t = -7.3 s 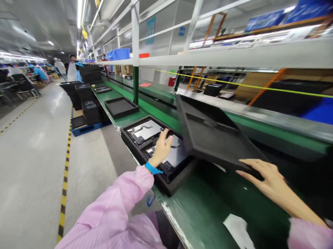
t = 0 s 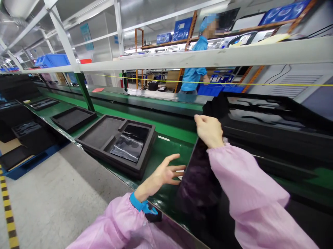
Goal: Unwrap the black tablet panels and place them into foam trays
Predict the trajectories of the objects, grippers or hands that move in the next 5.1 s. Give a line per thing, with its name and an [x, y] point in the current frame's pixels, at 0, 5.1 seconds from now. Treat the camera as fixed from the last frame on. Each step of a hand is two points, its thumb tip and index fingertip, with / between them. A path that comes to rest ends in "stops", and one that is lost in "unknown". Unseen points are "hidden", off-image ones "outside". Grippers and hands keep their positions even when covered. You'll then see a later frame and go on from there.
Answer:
black tablet panel: [200, 187] [181, 172]
left hand: [180, 178]/[187, 159] [162, 147]/[163, 138]
right hand: [187, 115]/[191, 123] [205, 163]/[195, 162]

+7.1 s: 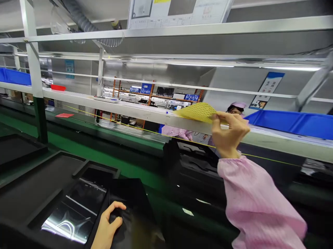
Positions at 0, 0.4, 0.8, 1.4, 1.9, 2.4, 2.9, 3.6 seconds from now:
black tablet panel: [134, 214] outside outside outside [124, 242] [120, 232] [132, 241] outside
sheet of red arrow stickers: [197, 113] [149, 200] [141, 246] [96, 245] [98, 244] outside outside outside
plain yellow sheet: [177, 134] [162, 169] [155, 180] [148, 190] [160, 90] [146, 112] stops
left hand: [125, 215]/[125, 210] [127, 211]/[138, 205] [129, 227]/[128, 220] [85, 226]/[87, 222] [83, 227]/[89, 222] [78, 233]/[91, 237] [95, 244]/outside [99, 241]/outside
right hand: [214, 112]/[211, 115] [174, 222]/[155, 218] unknown

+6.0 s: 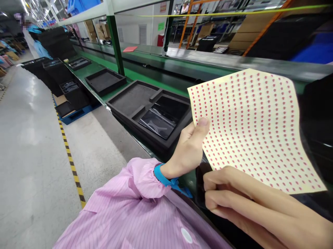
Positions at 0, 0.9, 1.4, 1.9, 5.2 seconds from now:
black tablet panel: [271, 197] hidden [264, 150] [252, 155] [216, 109]
black foam tray: outside outside outside hidden [245, 97]
sheet of red arrow stickers: [250, 131] [269, 151] hidden hidden hidden
left hand: [212, 112]/[232, 116] [232, 121]/[252, 126] [198, 129]/[166, 103] [198, 132]/[178, 108] [221, 132]/[174, 117]

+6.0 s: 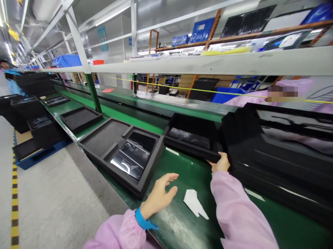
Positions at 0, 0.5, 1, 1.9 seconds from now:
black tablet panel: [190, 138] [187, 140] [186, 141] [183, 141]
black foam tray: [194, 136] [191, 136] [190, 137] [187, 137]
left hand: [176, 190]/[178, 177] [172, 192]/[176, 183] [133, 176]/[137, 172] [103, 153]/[94, 151]
right hand: [219, 149]/[217, 151] [192, 153]/[197, 153] [191, 150]/[197, 151] unknown

